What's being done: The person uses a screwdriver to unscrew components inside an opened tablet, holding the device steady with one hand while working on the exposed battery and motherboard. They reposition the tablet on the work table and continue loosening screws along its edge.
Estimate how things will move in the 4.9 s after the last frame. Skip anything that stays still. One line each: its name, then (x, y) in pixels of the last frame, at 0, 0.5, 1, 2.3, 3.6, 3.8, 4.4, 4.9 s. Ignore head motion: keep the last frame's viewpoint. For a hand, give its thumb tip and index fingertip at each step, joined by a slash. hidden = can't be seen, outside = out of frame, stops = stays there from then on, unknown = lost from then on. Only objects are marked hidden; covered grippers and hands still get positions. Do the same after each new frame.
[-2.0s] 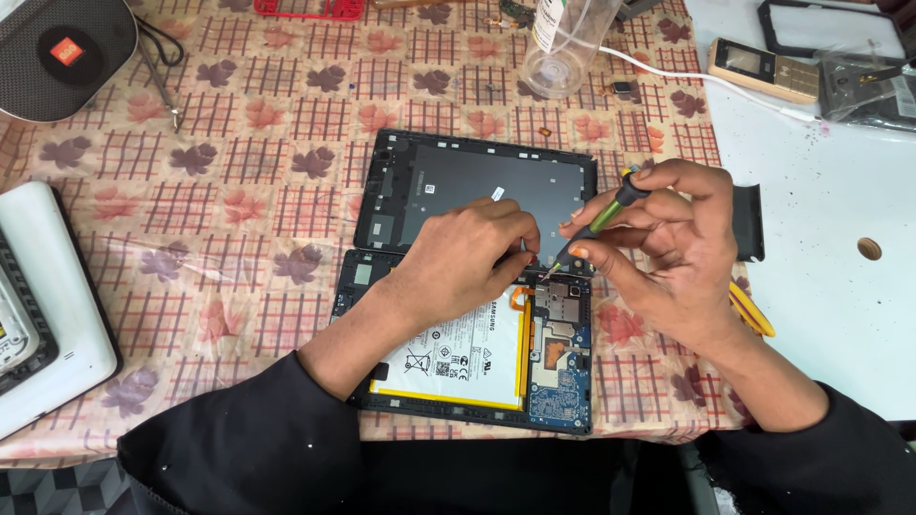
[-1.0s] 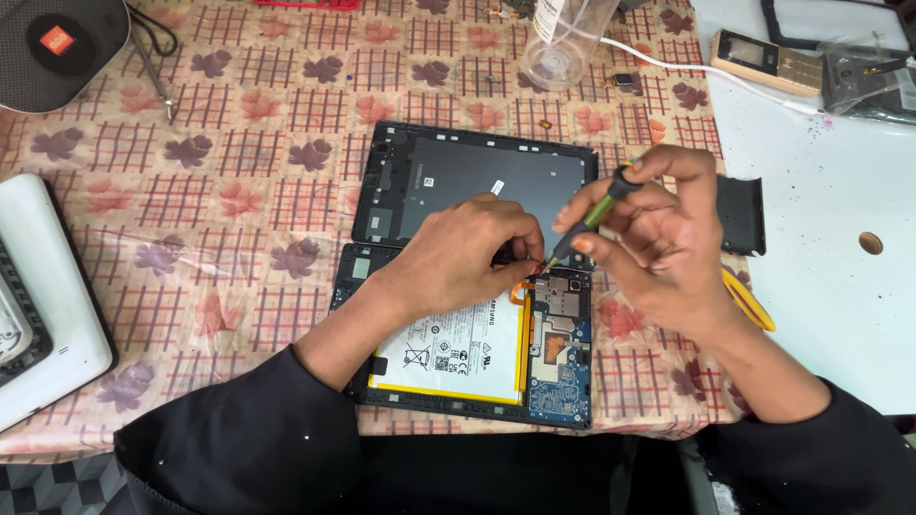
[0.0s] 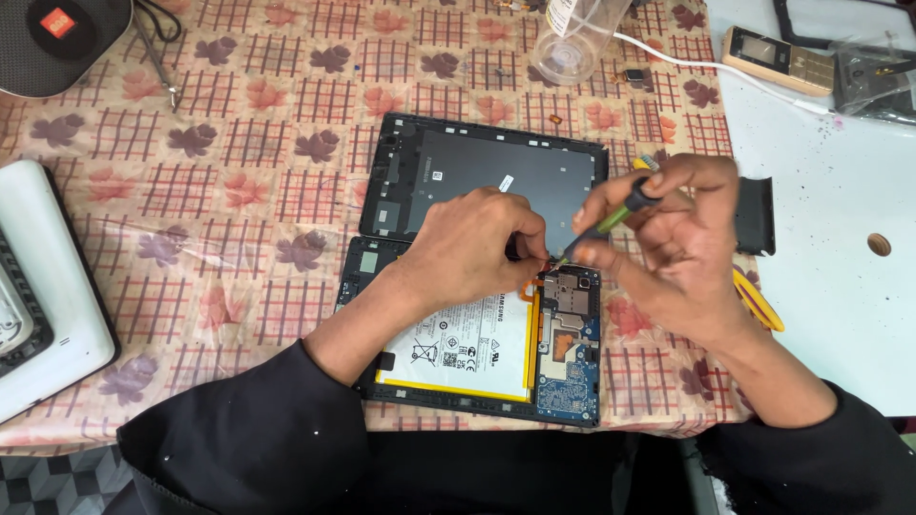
green and black precision screwdriver: (608, 223) (607, 211) (612, 207) (636, 194) (613, 212) (620, 210) stops
left hand: (529, 271)/(528, 264) (539, 263)/(539, 255) (549, 252)/(556, 245) (542, 267)/(544, 260) (540, 243)/(556, 229) (544, 265)/(553, 247) (540, 282)/(540, 279) (549, 271)/(547, 266)
right hand: (592, 241)/(648, 175) (595, 241)/(655, 175) (593, 231)/(660, 170) (616, 213)/(697, 155) (603, 239)/(651, 165) (617, 226)/(660, 160) (610, 235)/(656, 169) (610, 226)/(659, 162)

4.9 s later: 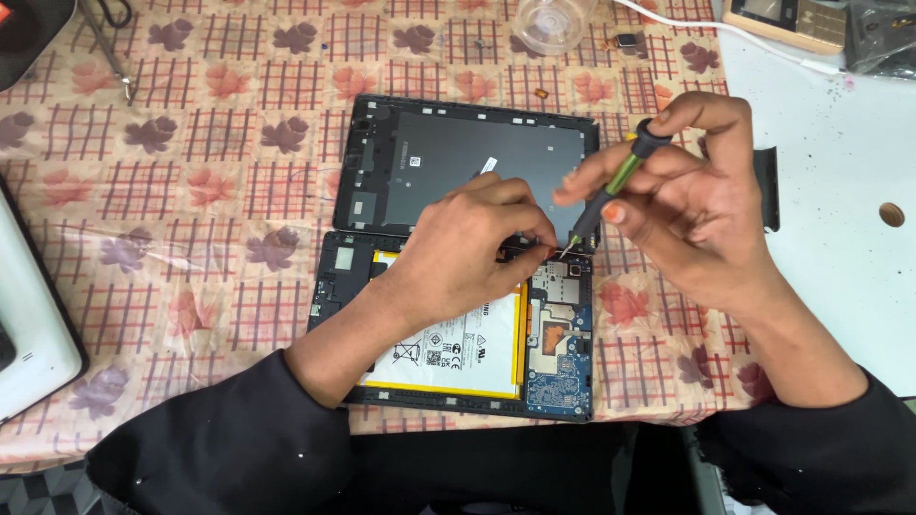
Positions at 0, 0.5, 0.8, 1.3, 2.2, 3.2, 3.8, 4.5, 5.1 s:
green and black precision screwdriver: (614, 185) (613, 183) (615, 180) (630, 173) (647, 188) (644, 187) (644, 204) (629, 184) (643, 198)
left hand: (543, 255)/(541, 250) (544, 249)/(542, 242) (543, 250)/(543, 241) (555, 260)/(552, 245) (526, 209)/(532, 204) (533, 216)/(537, 215) (544, 241)/(551, 233) (558, 291)/(563, 271) (577, 232)/(578, 240)
right hand: (605, 206)/(654, 136) (604, 204)/(656, 132) (613, 200)/(671, 133) (626, 190)/(697, 126) (658, 193)/(700, 128) (652, 199)/(697, 131) (647, 203)/(694, 143) (629, 212)/(665, 135) (642, 210)/(688, 143)

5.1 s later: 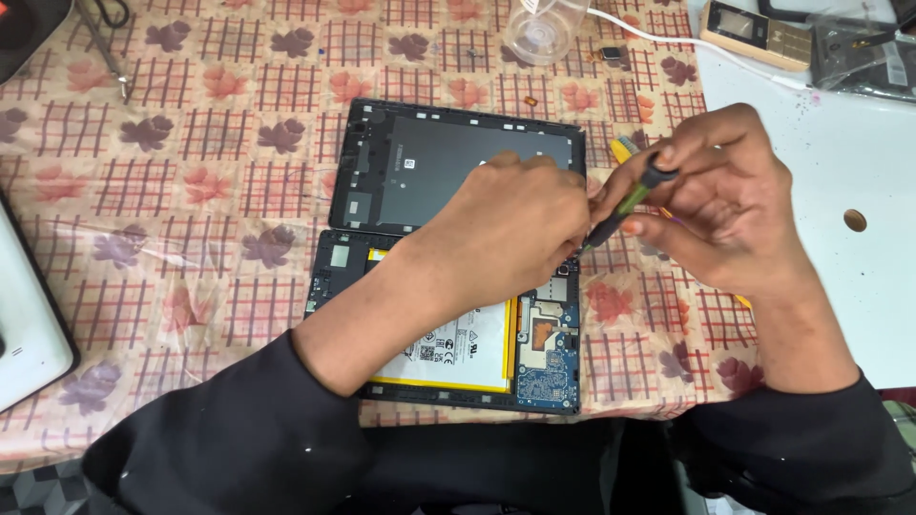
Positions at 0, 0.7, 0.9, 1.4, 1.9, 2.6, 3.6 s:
green and black precision screwdriver: (627, 203) (610, 207) (617, 208) (612, 200) (677, 168) (670, 166) (691, 158)
left hand: (564, 236)/(565, 243) (553, 253)/(560, 246) (551, 252)/(559, 248) (555, 260)/(560, 252) (563, 261)/(563, 249) (564, 261)/(561, 239) (554, 258)/(576, 227)
right hand: (626, 214)/(669, 150) (607, 230)/(648, 163) (609, 227)/(648, 160) (614, 212)/(653, 152) (665, 180)/(749, 103) (662, 171)/(751, 95) (675, 171)/(773, 90)

